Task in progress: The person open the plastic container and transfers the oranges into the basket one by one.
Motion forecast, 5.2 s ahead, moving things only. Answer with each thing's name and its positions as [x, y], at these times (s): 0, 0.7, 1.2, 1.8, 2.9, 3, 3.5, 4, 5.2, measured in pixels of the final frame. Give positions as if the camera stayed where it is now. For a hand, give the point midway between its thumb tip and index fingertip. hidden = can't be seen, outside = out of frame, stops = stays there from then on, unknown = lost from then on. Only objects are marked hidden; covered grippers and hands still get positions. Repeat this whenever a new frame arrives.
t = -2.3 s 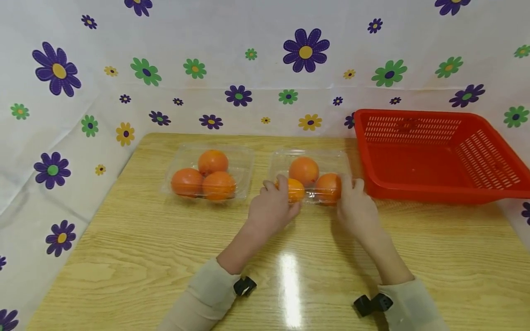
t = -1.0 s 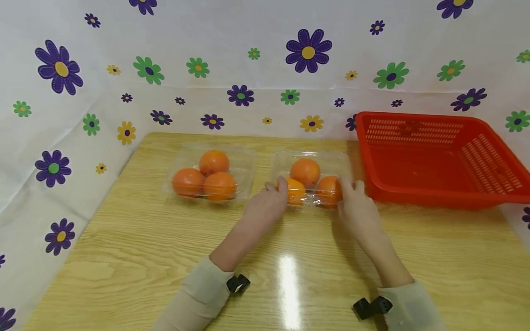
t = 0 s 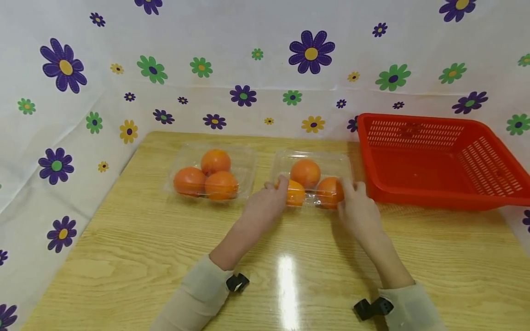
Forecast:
large orange: [330, 191] [330, 191] [330, 191] [330, 191] [330, 191] [330, 191] [330, 191] [330, 191] [330, 209]
left hand: [271, 185] [271, 184] [263, 178] [262, 179] [258, 208] [258, 208] [257, 197] [262, 184] [263, 186]
right hand: [328, 189] [329, 186] [328, 176] [333, 149] [330, 135] [330, 140] [331, 161] [327, 163] [310, 191]

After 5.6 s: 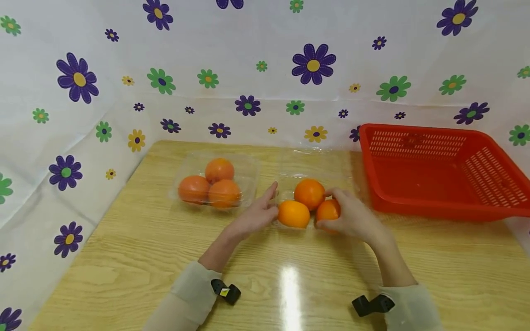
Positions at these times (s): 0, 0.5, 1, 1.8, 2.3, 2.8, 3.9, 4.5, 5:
large orange: [331, 215] [329, 212] [332, 200] [342, 191] [349, 191] [388, 178] [410, 160] [396, 170] [391, 176]
right hand: [308, 207] [310, 208] [314, 196] [331, 175] [339, 177] [381, 161] [398, 140] [375, 163] [370, 173]

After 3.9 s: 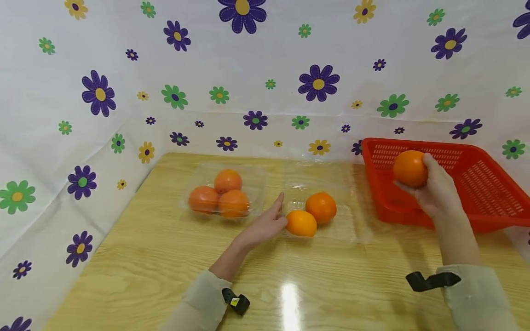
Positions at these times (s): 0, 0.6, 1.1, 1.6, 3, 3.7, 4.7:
large orange: [412, 169] [398, 180] [393, 186] [393, 186] [397, 190] stops
right hand: [399, 151] [377, 174] [373, 183] [373, 185] [340, 180] [329, 189] [311, 199]

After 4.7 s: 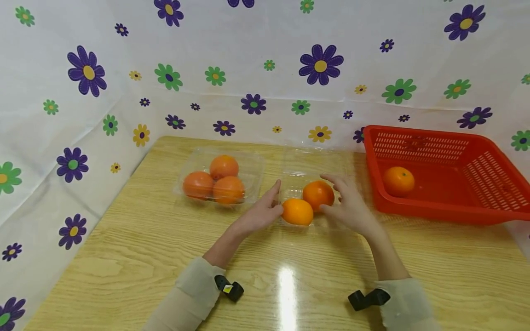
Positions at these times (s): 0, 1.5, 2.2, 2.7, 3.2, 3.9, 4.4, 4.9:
large orange: [318, 196] [318, 198] [319, 198] [322, 202] [322, 202] [324, 201] [326, 202] [327, 206]
right hand: [309, 189] [305, 197] [306, 198] [308, 202] [304, 200] [311, 197] [310, 201] [310, 203]

